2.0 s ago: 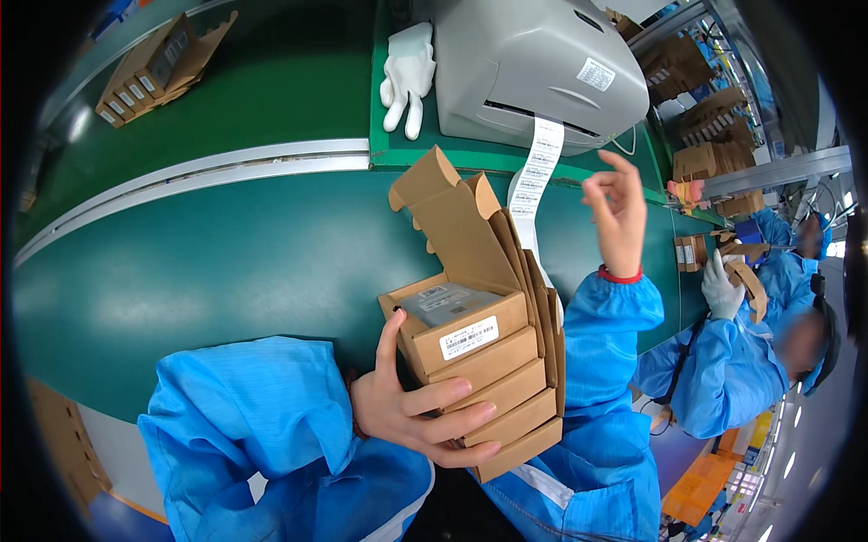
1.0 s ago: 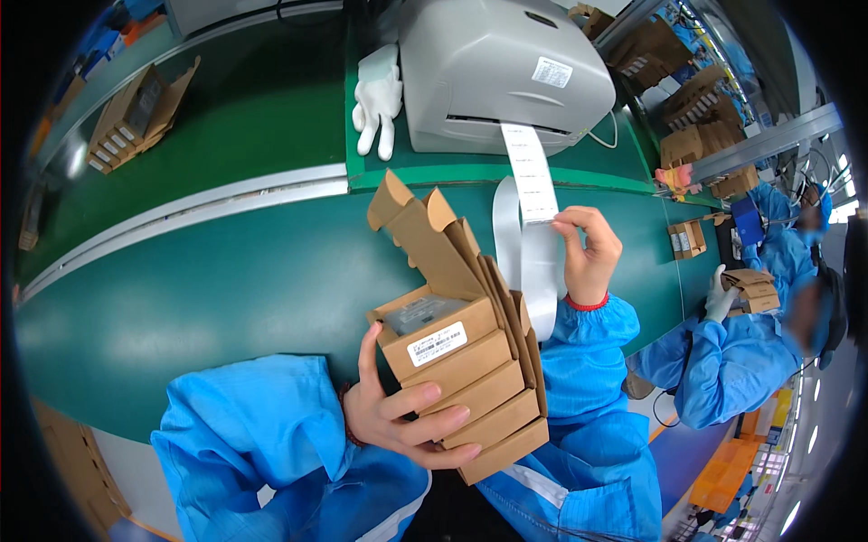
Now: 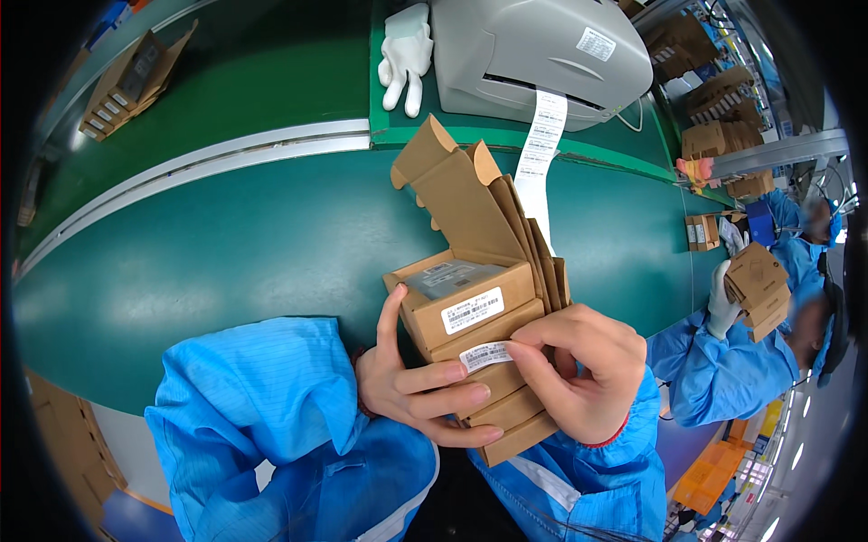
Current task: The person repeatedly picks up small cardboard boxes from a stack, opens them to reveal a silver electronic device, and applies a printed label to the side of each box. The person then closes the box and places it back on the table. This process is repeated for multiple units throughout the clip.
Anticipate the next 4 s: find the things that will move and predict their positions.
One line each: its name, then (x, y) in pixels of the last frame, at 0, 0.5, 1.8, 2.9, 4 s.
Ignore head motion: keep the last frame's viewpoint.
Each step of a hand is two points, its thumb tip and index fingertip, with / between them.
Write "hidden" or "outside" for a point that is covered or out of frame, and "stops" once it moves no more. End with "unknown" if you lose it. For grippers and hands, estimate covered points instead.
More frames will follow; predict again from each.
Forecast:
stack of five open cardboard boxes: (486, 339) (484, 334) (476, 327) (495, 331) (489, 320)
long white label backing strip: (530, 196) (530, 196) (530, 196) (530, 196) (548, 163)
small white barcode label: (487, 356) (488, 345) (471, 332) (493, 338) (477, 325)
small white barcode label: hidden hidden (600, 210) (522, 369) (495, 356)
left hand: (478, 407)/(500, 428) (476, 398)/(497, 419) (464, 390)/(481, 415) (499, 401)/(517, 423) (477, 390)/(497, 407)
right hand: (522, 345)/(537, 336) (536, 325)/(561, 310) (614, 222)/(618, 221) (562, 357)/(573, 349) (563, 162)/(568, 151)

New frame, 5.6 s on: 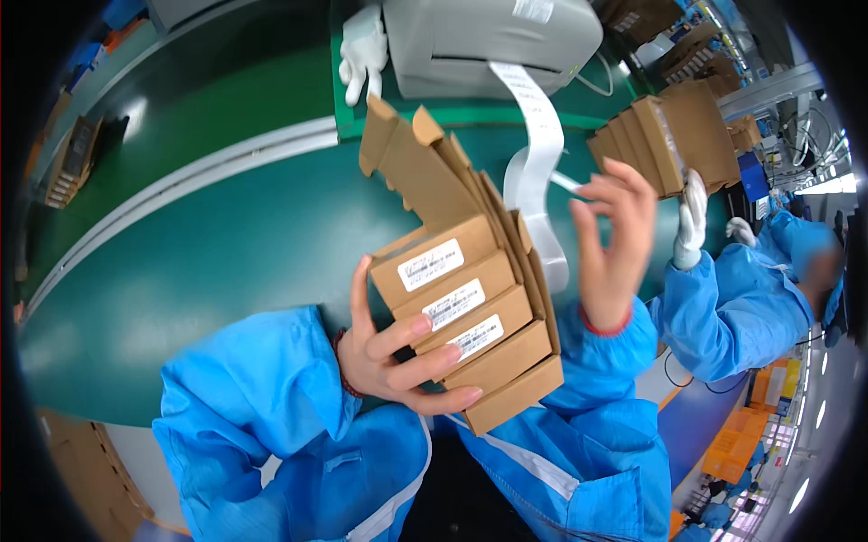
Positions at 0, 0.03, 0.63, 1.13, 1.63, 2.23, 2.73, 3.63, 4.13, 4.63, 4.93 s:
stack of five open cardboard boxes: (464, 309) (463, 310) (454, 304) (456, 303) (452, 311) (447, 305) (447, 304) (444, 301) (453, 301) (488, 301) (472, 303)
long white label backing strip: (541, 163) (541, 163) (541, 163) (541, 163) (541, 163) (503, 135) (493, 167) stops
small white barcode label: (453, 305) (452, 306) (445, 307) (443, 308) (436, 306) (427, 294) (428, 293) (419, 290) (438, 286) (467, 292) (460, 294)
small white barcode label: (475, 337) (474, 339) (469, 342) (468, 343) (459, 340) (451, 325) (452, 329) (444, 327) (465, 326) (486, 330) (482, 330)
small white barcode label: (567, 183) (578, 194) (494, 376) (494, 374) (489, 372) (478, 356) (484, 361) (476, 360) (497, 360) (502, 362) (506, 363)
small white barcode label: hidden hidden hidden hidden hidden (509, 121) (511, 187) (499, 399) (521, 411) (521, 399) (521, 392)
left hand: (461, 374)/(478, 390) (463, 375)/(480, 392) (469, 388)/(477, 400) (467, 384)/(477, 398) (457, 370)/(470, 399) (446, 376)/(458, 382) (446, 351)/(462, 390) (447, 361)/(452, 392) (447, 369)/(455, 380) (461, 360)/(471, 364) (448, 358)/(459, 360)
right hand: (568, 212)/(576, 195) (579, 231)/(589, 213) (511, 375)/(528, 362) (508, 370)/(526, 357) (549, 228)/(592, 197) (521, 133)/(525, 127) (570, 348)/(576, 348) (515, 377)/(537, 352) (532, 384)/(551, 369) (570, 422)/(573, 403) (557, 353)/(543, 318)

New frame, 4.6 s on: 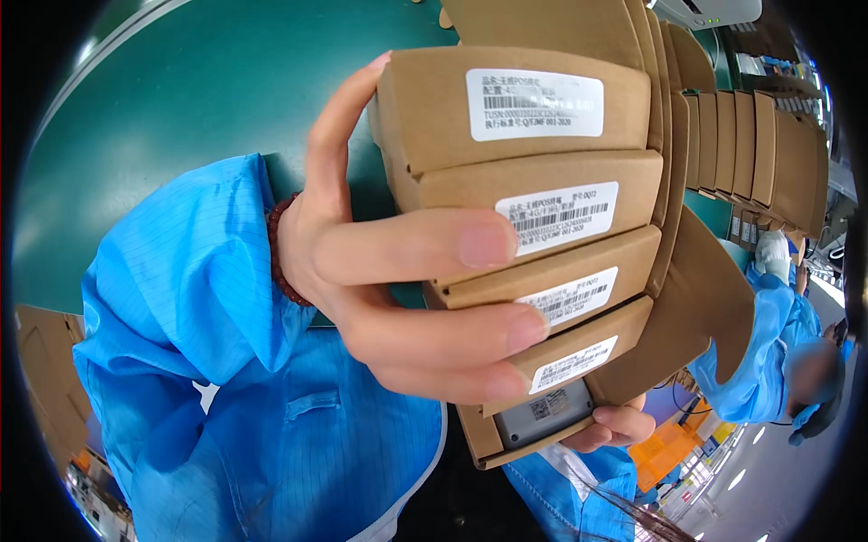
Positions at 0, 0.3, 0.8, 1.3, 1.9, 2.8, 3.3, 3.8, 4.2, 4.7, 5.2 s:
stack of five open cardboard boxes: (542, 237) (538, 231) (520, 230) (532, 238) (518, 232) (422, 86) hidden hidden hidden hidden hidden
stack of five open cardboard boxes: (746, 146) (746, 146) (746, 146) (746, 146) (746, 146) (746, 146) (746, 146) (746, 146) (746, 146) (722, 136) (677, 160)
small white barcode label: (556, 218) (551, 210) (521, 222) (532, 231) (530, 233) (384, 8) hidden hidden hidden hidden hidden
small white barcode label: (566, 298) (550, 294) (527, 307) (551, 315) (526, 299) (429, 128) hidden hidden hidden hidden hidden
small white barcode label: (574, 364) (566, 360) (542, 379) (542, 376) (541, 372) (458, 217) hidden hidden hidden hidden hidden
small white barcode label: (557, 410) (565, 403) (545, 413) (544, 415) (543, 418) (475, 285) hidden hidden hidden hidden hidden
left hand: (495, 327)/(528, 359) (474, 314)/(506, 340) (447, 320)/(475, 341) (461, 335)/(498, 343) (468, 319)/(485, 348) (374, 233)/(381, 179) unknown
right hand: (586, 441)/(595, 414) (636, 366)/(632, 304) (620, 377)/(605, 320) (560, 435)/(571, 406) (632, 387)/(680, 225) outside outside (639, 11)/outside (759, 222)/(774, 228) (740, 184)/(731, 169) (642, 138)/(636, 113)

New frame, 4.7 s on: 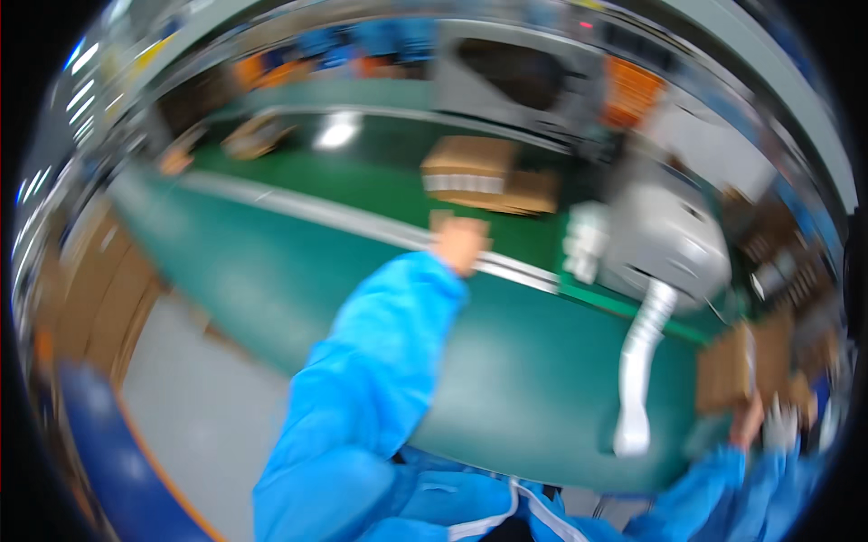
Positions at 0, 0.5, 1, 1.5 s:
stack of five open cardboard boxes: (739, 363) (685, 400) (642, 444) (566, 410)
left hand: (484, 245)/(480, 230) (598, 457)/(616, 446) (642, 383)/(642, 379) (513, 340)/(522, 312)
right hand: (755, 394)/(748, 387) (649, 392)/(648, 377) (628, 439)/(631, 427) (597, 446)/(613, 426)

